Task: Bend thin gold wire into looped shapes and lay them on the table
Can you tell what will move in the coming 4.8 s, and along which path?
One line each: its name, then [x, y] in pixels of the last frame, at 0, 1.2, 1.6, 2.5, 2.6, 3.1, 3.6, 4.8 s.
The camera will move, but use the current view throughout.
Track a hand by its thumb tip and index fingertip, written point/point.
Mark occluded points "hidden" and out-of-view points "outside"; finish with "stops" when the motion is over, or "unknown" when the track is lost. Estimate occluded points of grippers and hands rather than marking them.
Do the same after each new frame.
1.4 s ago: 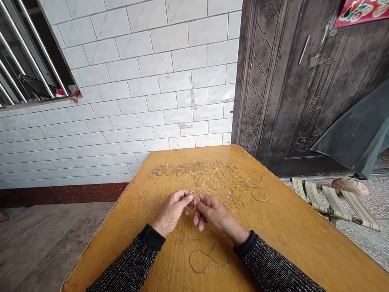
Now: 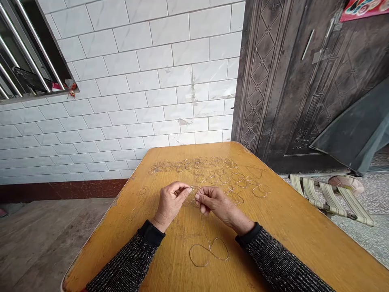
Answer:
left hand: [190, 188]/[190, 191] [186, 183]/[189, 184] [201, 203]/[198, 206] [144, 198]/[141, 201] [141, 199]/[138, 203] [143, 202]/[139, 202] [143, 204]/[138, 207] [206, 244]/[206, 251]
right hand: [194, 194]/[199, 203] [197, 189]/[201, 199] [203, 183]/[206, 191] [200, 188]/[201, 193] [199, 189]/[201, 195] [199, 190]/[202, 197] [198, 190]/[202, 198] [201, 188]/[204, 194]

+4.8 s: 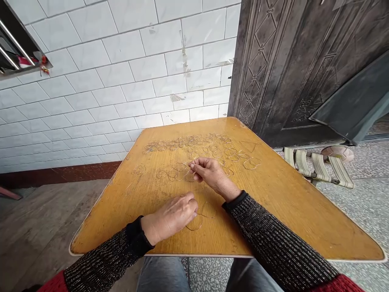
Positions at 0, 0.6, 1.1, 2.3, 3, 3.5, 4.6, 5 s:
thin gold wire coil: [187, 171] [187, 171] [189, 173] [183, 175] [186, 174] [189, 173] [199, 165] [197, 167]
figure-eight gold wire: [194, 218] [194, 210] [188, 173] [183, 173] [185, 173] stops
left hand: [194, 212]/[194, 217] [190, 211]/[190, 216] [187, 165]/[186, 170] [173, 161]/[176, 166] [177, 165]/[181, 164] [185, 173]/[188, 175] [174, 166]/[177, 170] [175, 170]/[174, 179]
right hand: [189, 164]/[192, 169] [189, 164]/[192, 169] [192, 166]/[194, 174] [187, 168]/[187, 175] [187, 164]/[192, 173] [191, 159]/[197, 168] [200, 152]/[206, 161] [198, 155]/[203, 164]

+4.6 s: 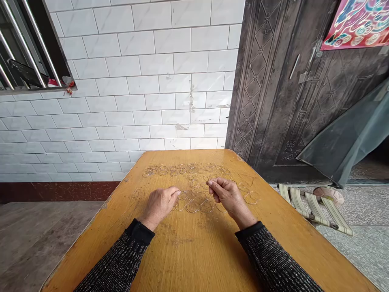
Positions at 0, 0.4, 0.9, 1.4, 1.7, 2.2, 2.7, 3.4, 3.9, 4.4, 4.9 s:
thin gold wire coil: [205, 195] [203, 196] [196, 201] [196, 202] [197, 201] [204, 198] [203, 199] [196, 199] [191, 203] stops
left hand: [179, 192]/[181, 197] [179, 197]/[177, 207] [191, 202]/[197, 200] [191, 200]/[195, 201] [187, 200]/[191, 204] [184, 203]/[188, 207] [186, 206]/[189, 208] [200, 205]/[205, 213] [186, 187]/[189, 193] [184, 190]/[186, 191] [186, 193]/[189, 192]
right hand: [207, 181]/[212, 191] [204, 183]/[209, 193] [199, 189]/[202, 198] [199, 189]/[204, 199] [201, 187]/[205, 196] [207, 182]/[212, 191] [204, 184]/[210, 194] [198, 188]/[199, 198] [196, 199]/[197, 204] [193, 199]/[193, 206] [192, 199]/[194, 208]

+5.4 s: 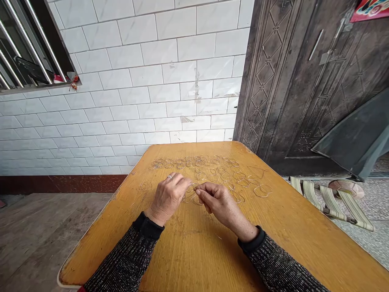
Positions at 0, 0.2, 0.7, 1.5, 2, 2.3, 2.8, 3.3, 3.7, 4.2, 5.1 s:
left hand: [187, 185]/[190, 186] [185, 184]/[189, 186] [186, 185]/[189, 187] [188, 184]/[190, 186] [193, 190]/[195, 187] [195, 192]/[192, 192] [193, 190]/[191, 191] [192, 187]/[191, 189] [194, 190]/[193, 191] [191, 187]/[196, 186] [190, 182]/[190, 173]
right hand: [197, 190]/[200, 201] [196, 190]/[198, 199] [194, 189]/[198, 198] [196, 188]/[201, 197] [200, 184]/[205, 193] [201, 184]/[207, 194] [201, 184]/[206, 193] [202, 183]/[202, 191] [204, 182]/[202, 187] [196, 192]/[202, 202] [197, 188]/[202, 198]

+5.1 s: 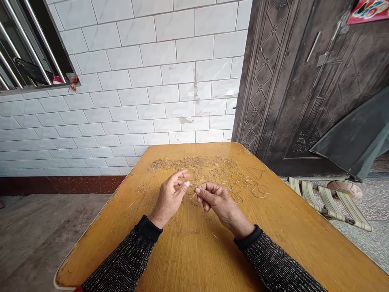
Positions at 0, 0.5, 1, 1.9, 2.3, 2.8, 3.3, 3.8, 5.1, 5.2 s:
thin gold wire coil: [195, 196] [202, 188] [210, 188] [210, 186] [209, 187] [207, 186] [213, 185] [214, 184] [203, 194] [203, 194]
figure-eight gold wire: [195, 197] [207, 196] [212, 195] [213, 196] [211, 198] [211, 195] [213, 193] [212, 194] [201, 196] [202, 196]
left hand: [188, 182]/[188, 174] [210, 209]/[207, 216] [208, 204]/[209, 212] [211, 211]/[213, 216] [209, 204]/[214, 214] [211, 206]/[210, 213] [212, 206]/[210, 212] [209, 210]/[209, 215] [147, 210]/[145, 219] [147, 210]/[145, 219]
right hand: [195, 189]/[200, 198] [207, 178]/[208, 185] [215, 173]/[218, 181] [214, 174]/[217, 182] [214, 174]/[216, 182] [211, 175]/[214, 182] [218, 173]/[220, 179] [217, 172]/[219, 180] [210, 178]/[210, 184] [210, 178]/[209, 184]

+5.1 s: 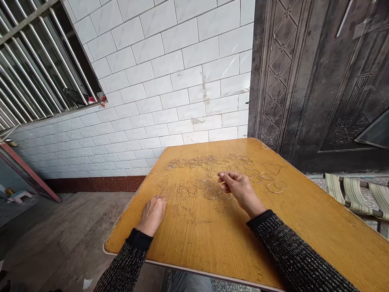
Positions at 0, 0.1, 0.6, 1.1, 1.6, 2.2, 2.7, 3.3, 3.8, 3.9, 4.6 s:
curly gold wire strand: [190, 191] [190, 191] [190, 191] [190, 191] [196, 184] [208, 188] [208, 187] [220, 195] [214, 190] [208, 188] [216, 193]
left hand: [166, 202]/[165, 209] [166, 202]/[164, 209] [176, 193]/[176, 198] [186, 190]/[188, 193] [193, 177]/[194, 178] [206, 183]/[207, 187] [205, 183]/[208, 187] [223, 214]/[226, 221] [197, 177]/[196, 170] [200, 178]/[199, 170] [196, 181]/[200, 180]
right hand: [219, 172]/[219, 178] [219, 173]/[219, 178] [217, 175]/[219, 181] [212, 188]/[210, 193] [207, 197]/[205, 199] [211, 178]/[208, 184] [209, 181]/[211, 188] [214, 174]/[217, 182] [207, 182]/[208, 190] [205, 185]/[206, 191] [202, 191]/[205, 195]

